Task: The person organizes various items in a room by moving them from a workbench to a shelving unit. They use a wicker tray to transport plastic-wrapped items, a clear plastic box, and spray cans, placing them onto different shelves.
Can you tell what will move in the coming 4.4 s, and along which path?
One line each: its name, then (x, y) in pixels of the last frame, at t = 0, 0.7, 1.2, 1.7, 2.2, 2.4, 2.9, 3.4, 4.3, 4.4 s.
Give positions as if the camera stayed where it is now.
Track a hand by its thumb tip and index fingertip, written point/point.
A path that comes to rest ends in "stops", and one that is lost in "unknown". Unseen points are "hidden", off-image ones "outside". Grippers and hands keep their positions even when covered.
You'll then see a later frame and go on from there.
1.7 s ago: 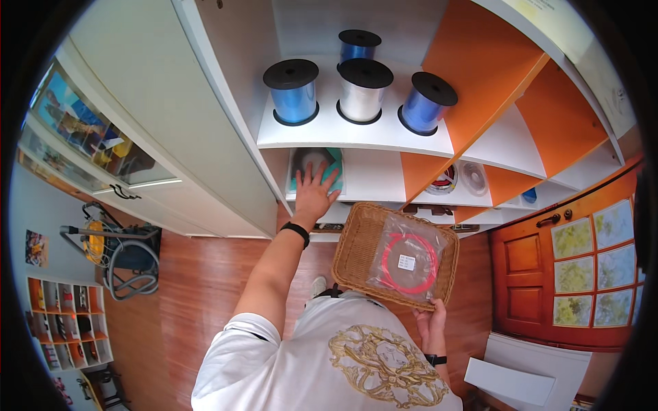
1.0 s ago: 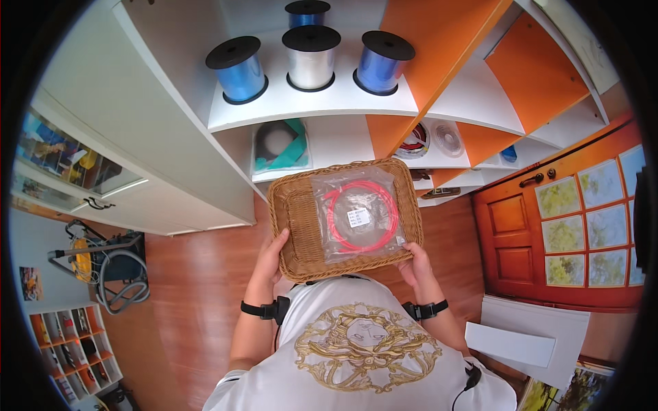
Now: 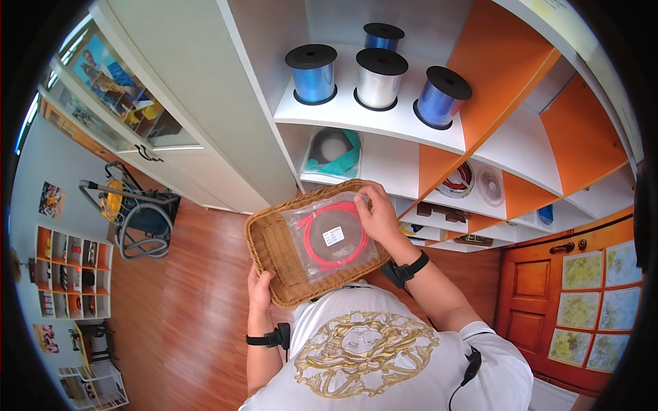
wicker tray: (319, 242) (309, 236) (279, 242) (274, 244) (276, 238) (275, 239) (279, 242) (296, 254) (377, 253) (376, 256)
red cable coil in clear bag: (333, 235) (361, 202) (391, 166) stops
left hand: (271, 272)/(270, 254) (262, 255)/(266, 242) (236, 276)/(235, 262) (235, 280)/(234, 267) (233, 273)/(234, 259) (232, 274)/(233, 260) (235, 277)/(236, 263) (250, 287)/(251, 274) (322, 225)/(332, 220) (325, 226)/(335, 220)
right hand: (357, 198)/(362, 191) (389, 191)/(388, 186) (418, 150)/(418, 146) (377, 187)/(394, 172) (379, 181)/(398, 170) (378, 180)/(397, 168) (376, 186)/(391, 169) (369, 238)/(367, 235) (408, 293)/(412, 287) (405, 299)/(409, 293)

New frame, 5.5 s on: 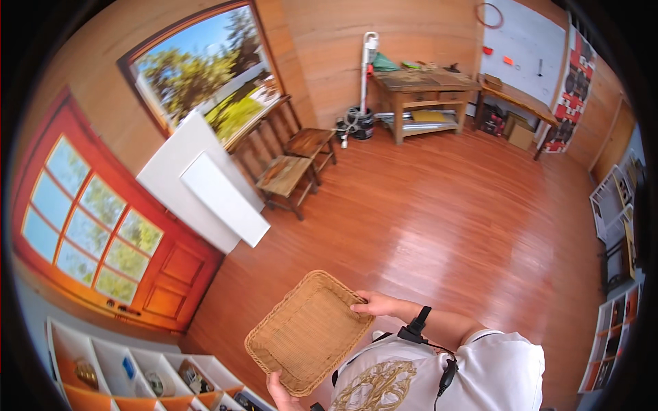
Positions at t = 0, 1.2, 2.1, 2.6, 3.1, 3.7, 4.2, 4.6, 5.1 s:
wicker tray: (309, 333) (406, 178) (429, 135) (449, 116) (462, 103) (462, 89) (464, 79) (472, 76) (475, 74)
left hand: (276, 372)/(277, 361) (356, 207)/(361, 205) (382, 159)/(384, 161) (411, 135)/(411, 138) (433, 116)/(434, 119) (440, 101)/(441, 105) (439, 92)/(439, 94) (452, 87)/(451, 91) (456, 83)/(457, 88)
right hand: (350, 309)/(349, 303) (439, 212)/(441, 211) (447, 167)/(448, 170) (465, 147)/(464, 151) (479, 140)/(479, 145) (483, 129)/(480, 132) (479, 106)/(478, 110) (488, 106)/(486, 109) (492, 104)/(490, 106)

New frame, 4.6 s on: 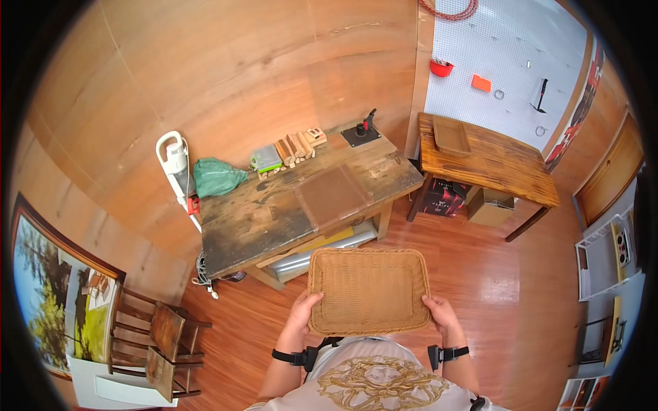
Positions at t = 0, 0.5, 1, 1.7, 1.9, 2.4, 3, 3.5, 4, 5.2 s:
wicker tray: (369, 292) (394, 237) (399, 174) (426, 136) (412, 126) (397, 120) (455, 123) (450, 127) stops
left hand: (319, 293)/(324, 287) (347, 238)/(353, 240) (346, 179)/(359, 188) (327, 194)/(332, 198) (332, 191)/(335, 194) (340, 199)/(344, 204) (350, 179)/(353, 185) (343, 201)/(346, 205) (315, 240)/(321, 241) (351, 346)/(357, 348)
right hand: (423, 296)/(417, 300) (438, 265)/(432, 269) (442, 222)/(437, 226) (438, 170)/(437, 171) (424, 154)/(423, 156) (411, 145)/(412, 149) (453, 152)/(457, 161) (447, 155)/(441, 161) (418, 157)/(409, 165) (278, 171)/(279, 185)

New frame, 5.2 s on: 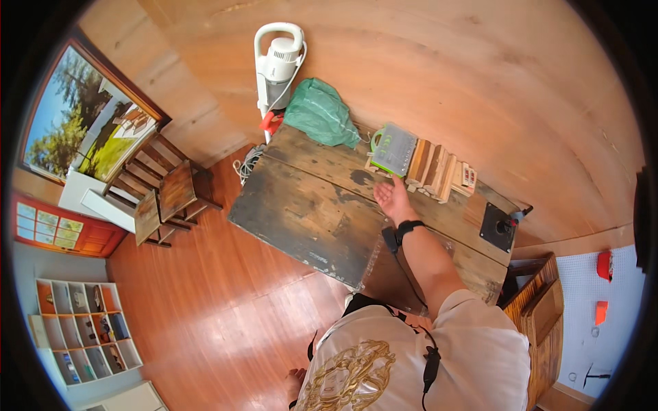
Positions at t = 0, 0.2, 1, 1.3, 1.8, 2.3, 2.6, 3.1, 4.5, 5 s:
clear plastic box with green handle: (393, 149) (394, 149) (400, 147) (365, 161) (199, 241) (143, 331) (137, 352) (122, 363) (102, 359) (91, 344)
left hand: (290, 367)/(294, 368) (283, 368)/(288, 367) (295, 368)/(299, 367) (287, 357)/(290, 356) (212, 345)/(215, 340) (180, 346)/(181, 335) (168, 353)/(170, 346) (148, 375)/(150, 368) (118, 368)/(122, 366) (105, 353)/(109, 353)
right hand: (396, 174)/(383, 183) (399, 160)/(384, 169) (404, 156)/(394, 162) (375, 171)/(368, 179) (229, 241)/(233, 246) (163, 313)/(167, 318) (152, 335)/(160, 340) (133, 346)/(140, 349) (107, 346)/(111, 347) (98, 333)/(100, 332)

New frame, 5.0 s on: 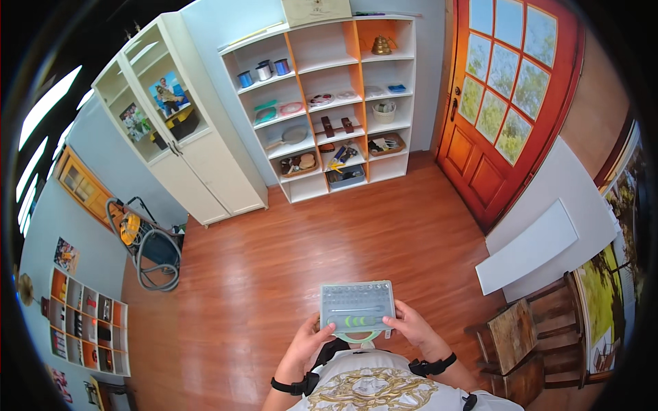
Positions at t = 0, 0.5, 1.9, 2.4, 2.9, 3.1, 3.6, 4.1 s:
clear plastic box with green handle: (357, 309) (376, 253) (374, 142) (368, 134) (355, 101) (343, 85) (325, 57) (326, 60)
left hand: (332, 324)/(331, 313) (355, 271)/(354, 260) (361, 161)/(348, 156) (357, 153)/(344, 151) (346, 117)/(335, 109) (334, 100)/(325, 92) (315, 68)/(307, 63) (316, 71)/(308, 67)
right hand: (384, 318)/(382, 303) (401, 270)/(404, 254) (395, 152)/(394, 146) (389, 143)/(387, 137) (375, 112)/(376, 107) (363, 93)/(364, 89) (341, 58)/(341, 61) (339, 61)/(343, 63)

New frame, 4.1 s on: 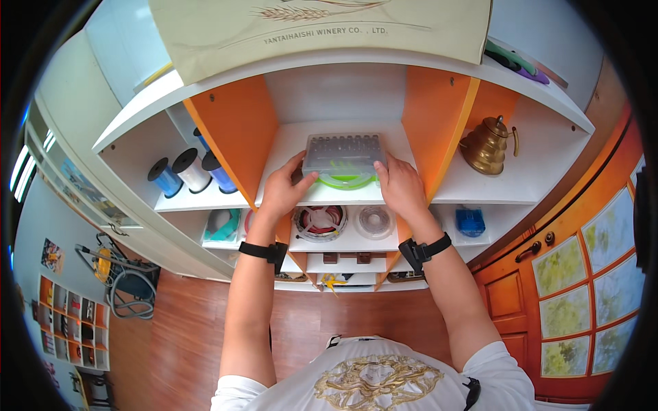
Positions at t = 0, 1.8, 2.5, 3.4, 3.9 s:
left hand: (314, 176)/(302, 153) (304, 176)/(298, 156) (304, 180)/(295, 162) (306, 214)/(298, 187) (305, 205)/(300, 187)
right hand: (379, 162)/(388, 162) (381, 164)/(385, 154) (384, 174)/(388, 171) (392, 219)/(404, 192) (397, 208)/(406, 193)

